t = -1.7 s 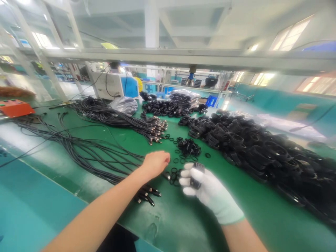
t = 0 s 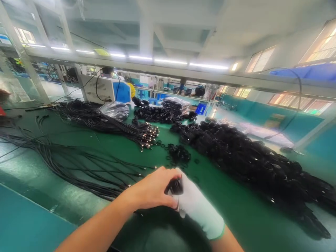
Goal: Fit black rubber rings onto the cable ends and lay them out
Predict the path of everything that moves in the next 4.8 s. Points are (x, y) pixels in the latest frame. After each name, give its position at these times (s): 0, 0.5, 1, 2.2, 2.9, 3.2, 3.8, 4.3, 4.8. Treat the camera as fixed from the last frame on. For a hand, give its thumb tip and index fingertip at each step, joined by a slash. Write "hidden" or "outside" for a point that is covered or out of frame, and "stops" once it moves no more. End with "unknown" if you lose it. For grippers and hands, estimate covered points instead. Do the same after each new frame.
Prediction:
black cable: (175, 186) (185, 186) (184, 183) (174, 179) (172, 180) (169, 183) (170, 185) stops
left hand: (176, 207)/(182, 184) (169, 190)/(170, 197) (178, 177)/(185, 168) (176, 186)/(175, 186) (173, 182)/(170, 188) (162, 180)/(172, 175) (164, 173)/(172, 172) (164, 171)/(172, 169) (162, 173)/(171, 172)
right hand: (168, 199)/(172, 169) (183, 206)/(177, 182) (182, 199)/(171, 177) (172, 192)/(169, 177) (172, 189)/(167, 178) (170, 195)/(164, 179) (176, 179)/(164, 178) (174, 181)/(166, 176) (173, 177)/(165, 175)

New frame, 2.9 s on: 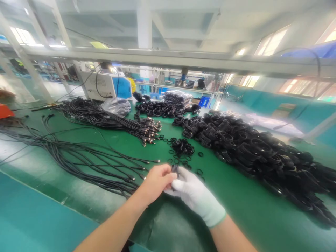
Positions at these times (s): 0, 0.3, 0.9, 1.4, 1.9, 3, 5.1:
black cable: (175, 173) (172, 176) (172, 178) (172, 177) (173, 178) (201, 163) (168, 149)
left hand: (175, 175)/(172, 181) (165, 174)/(174, 168) (166, 166)/(175, 165) (166, 164)/(174, 163) (164, 167)/(173, 165) (166, 163)/(168, 163) (112, 146)/(115, 144)
right hand: (174, 181)/(169, 171) (172, 187)/(167, 172) (178, 172)/(166, 172) (176, 174)/(168, 169) (176, 171)/(167, 169) (200, 170)/(201, 155) unknown

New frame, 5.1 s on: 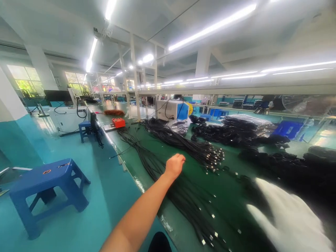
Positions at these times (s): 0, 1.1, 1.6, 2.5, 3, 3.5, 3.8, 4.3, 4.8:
black cable: (249, 188) (249, 188) outside hidden hidden hidden hidden hidden hidden
black cable: (183, 167) (197, 168) (197, 166) hidden hidden (313, 251) (293, 250) (298, 222) outside
left hand: (183, 162)/(184, 161) (192, 162)/(192, 162) (193, 162)/(190, 160) unknown

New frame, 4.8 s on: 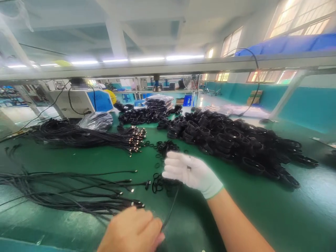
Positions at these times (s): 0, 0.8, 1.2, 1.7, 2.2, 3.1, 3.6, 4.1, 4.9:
black cable: (174, 200) (176, 178) (165, 193) (164, 189) (167, 187) (158, 200) (164, 187) (149, 211) (149, 212)
left hand: (158, 227)/(158, 229) (155, 198)/(157, 204) (159, 175)/(160, 179) (158, 199)/(154, 203) (148, 183)/(152, 190) (143, 187)/(147, 195) (153, 200)/(152, 210) (149, 203)/(146, 199) (146, 196)/(149, 196)
right hand: (181, 157)/(171, 156) (174, 162)/(172, 165) (163, 195)/(143, 192) (158, 181)/(152, 178) (166, 174)/(155, 168) (153, 188)/(146, 182) (164, 170)/(158, 164) (143, 214)/(133, 208) (144, 212)/(138, 212)

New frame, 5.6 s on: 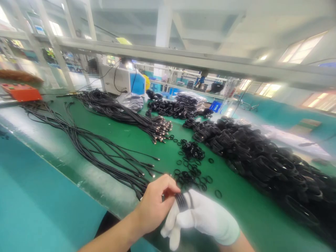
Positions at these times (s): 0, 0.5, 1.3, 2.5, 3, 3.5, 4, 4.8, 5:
black cable: (183, 202) (193, 215) (185, 199) (187, 187) (184, 192) (184, 190) (210, 177) (199, 178) (211, 221)
small black rubber ring: hidden hidden hidden hidden hidden hidden hidden (182, 180) (168, 233)
left hand: (174, 195)/(178, 195) (185, 203)/(198, 202) (179, 184)/(191, 188) (182, 205)/(178, 206) (175, 184)/(180, 181) (175, 181)/(180, 181) (170, 166)/(170, 169) (183, 185)/(180, 190) (171, 225)/(166, 226)
right hand: (180, 219)/(169, 235) (190, 238)/outside (183, 215)/(173, 176) (185, 185)/(183, 190) (178, 197)/(171, 192) (177, 195)/(171, 192) (204, 171)/(198, 166) (190, 179)/(186, 173) (209, 239)/(194, 218)

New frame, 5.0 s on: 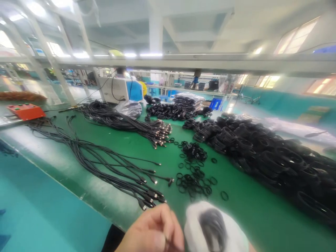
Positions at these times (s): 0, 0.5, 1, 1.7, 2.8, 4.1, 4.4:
black cable: (213, 228) (201, 190) (185, 193) (202, 190) (191, 178) (184, 187) (189, 187)
small black rubber ring: (167, 244) (179, 233) hidden hidden hidden hidden hidden
left hand: (170, 235)/(166, 236) (176, 225)/(179, 226) unknown
right hand: (211, 249)/(196, 225) (193, 212)/(187, 194) (180, 207)/(183, 173) (201, 212)/(191, 183) (188, 188)/(183, 174) (183, 196)/(175, 177) (194, 185)/(180, 182)

